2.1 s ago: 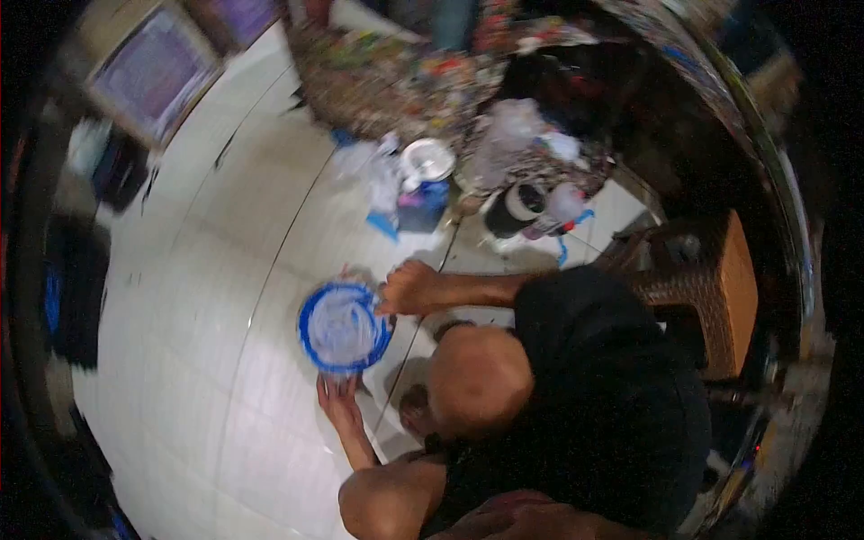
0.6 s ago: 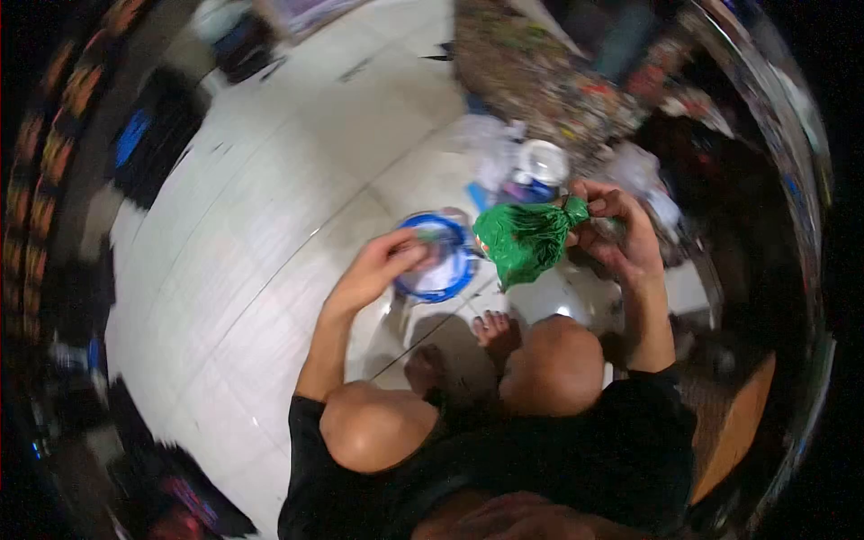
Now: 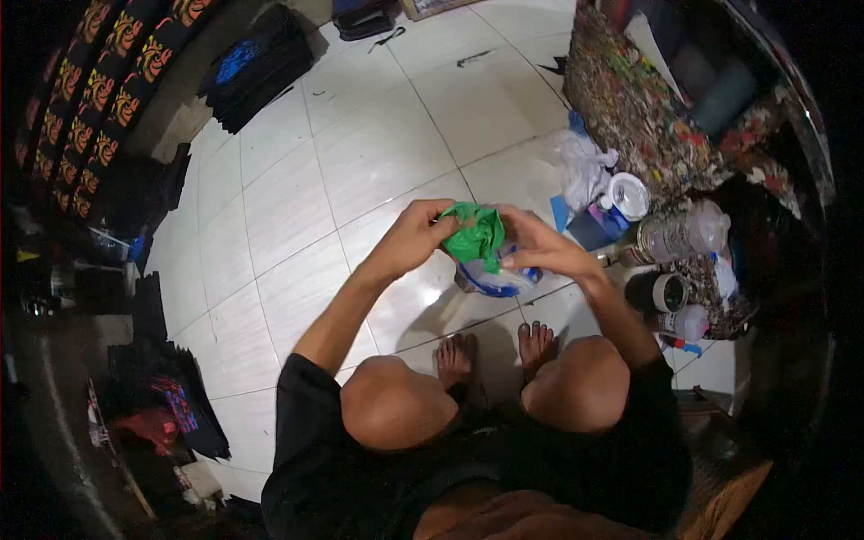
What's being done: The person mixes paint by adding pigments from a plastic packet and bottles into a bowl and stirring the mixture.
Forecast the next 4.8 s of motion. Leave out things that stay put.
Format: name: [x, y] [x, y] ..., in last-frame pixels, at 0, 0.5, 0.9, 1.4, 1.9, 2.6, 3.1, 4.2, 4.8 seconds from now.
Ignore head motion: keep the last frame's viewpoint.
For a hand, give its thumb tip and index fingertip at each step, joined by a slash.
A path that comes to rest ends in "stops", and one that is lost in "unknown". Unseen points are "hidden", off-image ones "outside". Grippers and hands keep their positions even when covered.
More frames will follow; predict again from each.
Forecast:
green pigment packet with clear tip: [475, 236] [485, 257] [484, 272] [467, 308] [470, 301] [487, 275] [481, 282] [510, 244] [661, 297]
left hand: [459, 225]/[468, 227] [477, 238]/[469, 243] [481, 249]/[475, 256] [489, 278]/[473, 275] [484, 280]/[478, 274] [492, 270]/[489, 273] [489, 274]/[489, 275] [508, 239]/[506, 236] [659, 285]/[658, 279]
right hand: [503, 250]/[487, 214] [473, 253]/[482, 261] [475, 260]/[473, 263] [468, 280]/[469, 283] [472, 277]/[473, 282] [471, 276]/[472, 282] [487, 269]/[477, 279] [718, 279]/[717, 277] [712, 275]/[714, 275]

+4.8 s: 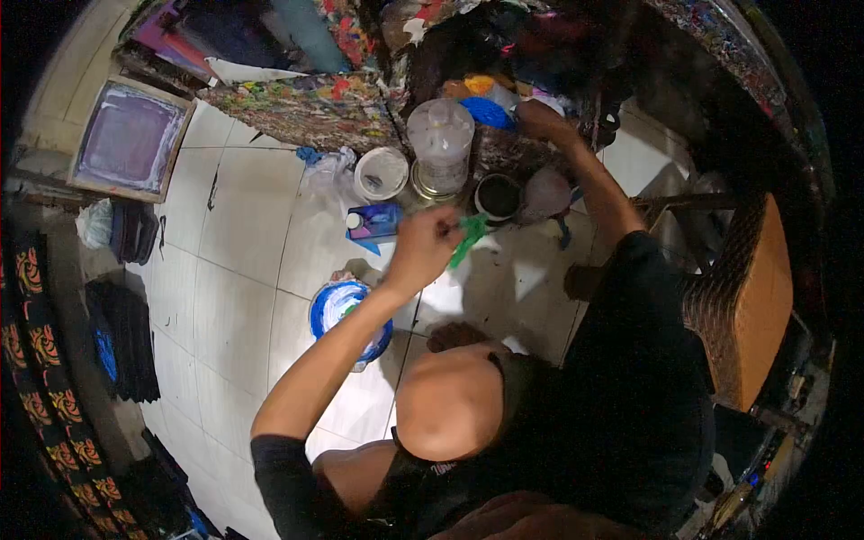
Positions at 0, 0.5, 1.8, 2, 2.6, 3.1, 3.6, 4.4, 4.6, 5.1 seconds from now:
green pigment packet with clear tip: [468, 239] [507, 189] hidden hidden [492, 202] stops
green pigment packet with purple tip: hidden hidden [416, 215] [295, 346] [272, 369] [263, 361] [272, 378] [290, 372] [294, 366] [315, 355]
left hand: [456, 232]/[449, 229] [492, 204]/[493, 185] [311, 305]/[301, 290] [273, 345]/[258, 330] [251, 380]/[252, 367] [247, 374]/[247, 362] [265, 374]/[265, 372] [287, 368]/[285, 370] [290, 364]/[288, 365] [308, 348]/[309, 351]
right hand: [524, 127]/[527, 123] [520, 119]/[524, 118] [414, 151]/[432, 157] [273, 327]/[296, 315] [304, 324]/[308, 317] [302, 370]/[291, 360] [277, 368]/[271, 361] [292, 363]/[290, 355] [298, 362]/[295, 354] [317, 353]/[316, 348]

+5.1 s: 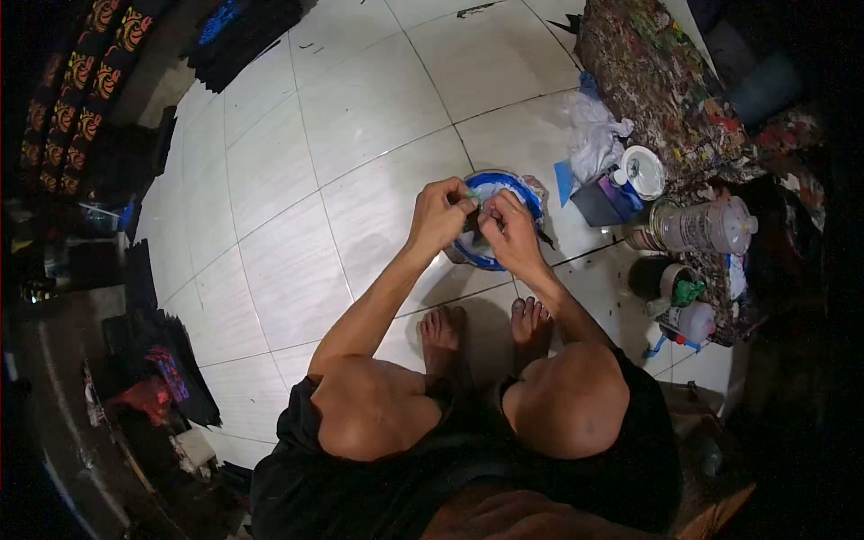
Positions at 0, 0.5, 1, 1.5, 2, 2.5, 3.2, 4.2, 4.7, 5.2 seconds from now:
green pigment packet with purple tip: [474, 216] [482, 211] [474, 204] [481, 209] [488, 207] [495, 214] [476, 204] [497, 222] [493, 218] [488, 212]
left hand: [472, 203]/[468, 206] [474, 208]/[469, 203] [472, 205]/[466, 199] [474, 204]/[471, 203] [475, 190]/[465, 188] [486, 192]/[478, 196] [455, 195]/[453, 183] [496, 208]/[496, 197] [478, 210]/[484, 195] [482, 208]/[486, 191]
right hand: [485, 219]/[487, 213] [491, 215]/[498, 208] [482, 213]/[489, 206] [483, 224]/[489, 226] [508, 226]/[512, 225] [494, 241]/[512, 211] [502, 212]/[505, 194] [539, 220]/[544, 204] [514, 215]/[519, 211] [501, 205]/[501, 199]

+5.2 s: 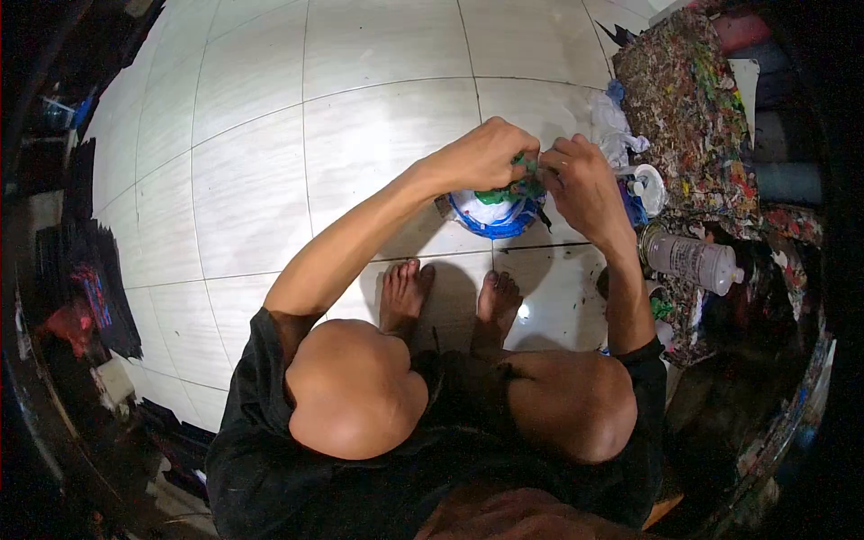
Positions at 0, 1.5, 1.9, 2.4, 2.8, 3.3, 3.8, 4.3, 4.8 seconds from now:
green pigment packet with purple tip: [527, 177] [534, 180] [544, 186] [547, 193] [539, 196] [545, 200] [523, 202] [540, 228] [533, 225]
long strip of blue tape: hidden [609, 350] [572, 299] [563, 295] stops
left hand: [518, 171]/[527, 156] [522, 169]/[528, 157] [530, 173]/[538, 165] [532, 176]/[538, 169] [531, 180]/[535, 172] [534, 181]/[536, 174] [528, 186]/[528, 164] [554, 225]/[560, 201] [550, 216]/[554, 195]
right hand: [547, 175]/[549, 170] [590, 343]/[598, 347] [585, 314]/[583, 311] [575, 308]/[579, 310] [590, 332]/[595, 330] [778, 302]/[773, 300] [509, 427]/[511, 426] [476, 491]/[473, 488] [453, 462]/[448, 457]

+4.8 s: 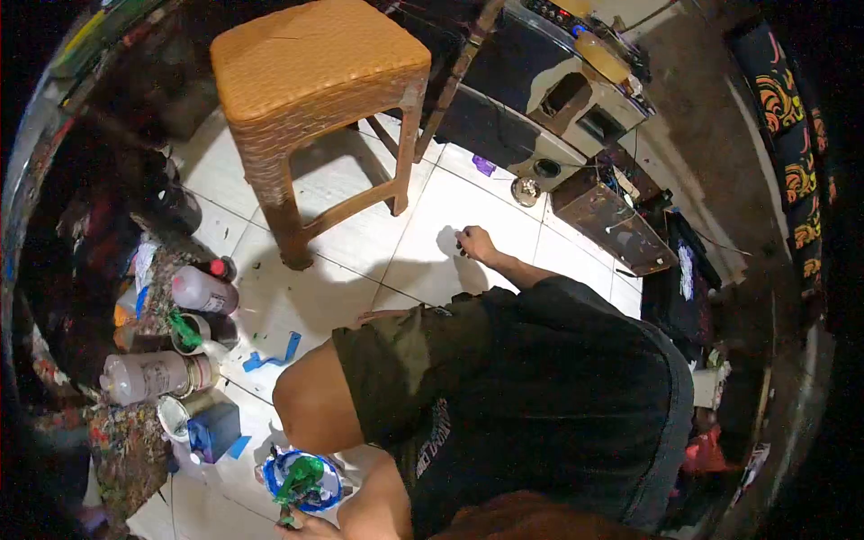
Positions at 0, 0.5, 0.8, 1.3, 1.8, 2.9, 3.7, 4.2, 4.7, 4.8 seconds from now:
green pigment packet with purple tip: [293, 491] [288, 488] [294, 509] [307, 511] [304, 508] [291, 511] [303, 493] [310, 493] stops
paint-covered stirring spoon: [273, 452] [273, 452] [273, 452] [273, 452] [273, 452] [265, 464] [304, 467] [316, 459] stops
left hand: [280, 497]/[273, 505] [285, 504]/[280, 512] [297, 510]/[291, 515] [309, 514]/[300, 521] [310, 512]/[303, 519] [295, 514]/[292, 521] [314, 501]/[311, 506] [317, 500]/[315, 505] [325, 501]/[315, 502] [328, 500]/[317, 501]
right hand: [458, 235]/[460, 239] [470, 252]/[473, 248] [388, 246]/[394, 250] [252, 359]/[249, 345] [110, 464]/[104, 450] [268, 455]/[271, 450] [302, 458]/[308, 452] [319, 448]/[319, 444] stops

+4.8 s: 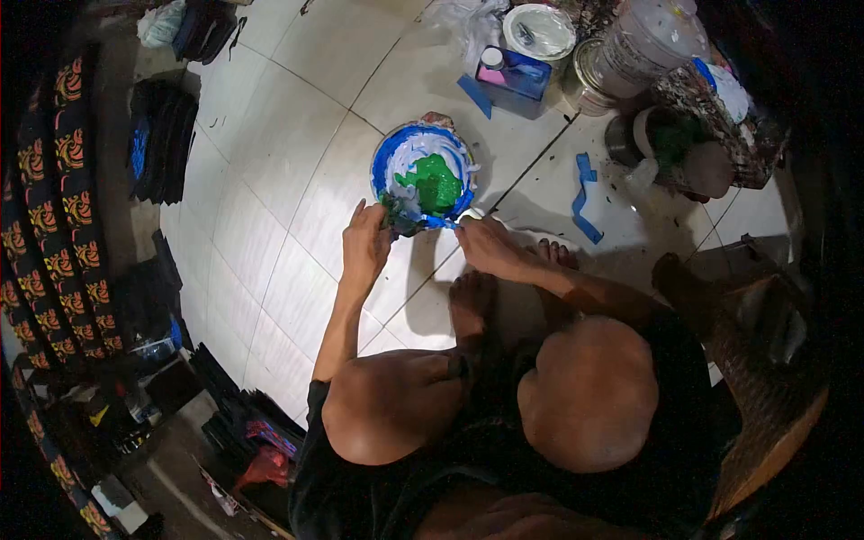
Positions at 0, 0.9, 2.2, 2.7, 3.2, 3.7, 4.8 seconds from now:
green pigment packet with purple tip: [400, 213] [407, 213] [407, 220] [392, 215] [384, 224] [386, 224] [363, 185]
paint-covered stirring spoon: [441, 223] [438, 222] [448, 213] [435, 217] [422, 220] [430, 225] [440, 199]
left hand: [385, 228]/[386, 217] [384, 239]/[397, 234] [380, 242]/[388, 235] [368, 215]/[353, 218] [367, 224]/[351, 229] [369, 228]/[353, 233] [347, 189]/[330, 198]
right hand: [462, 234]/[467, 235] [450, 226]/[457, 230] [472, 229]/[478, 228] [451, 222]/[456, 227] [439, 225]/[447, 230] [453, 228]/[455, 227] [473, 221]/[466, 206]

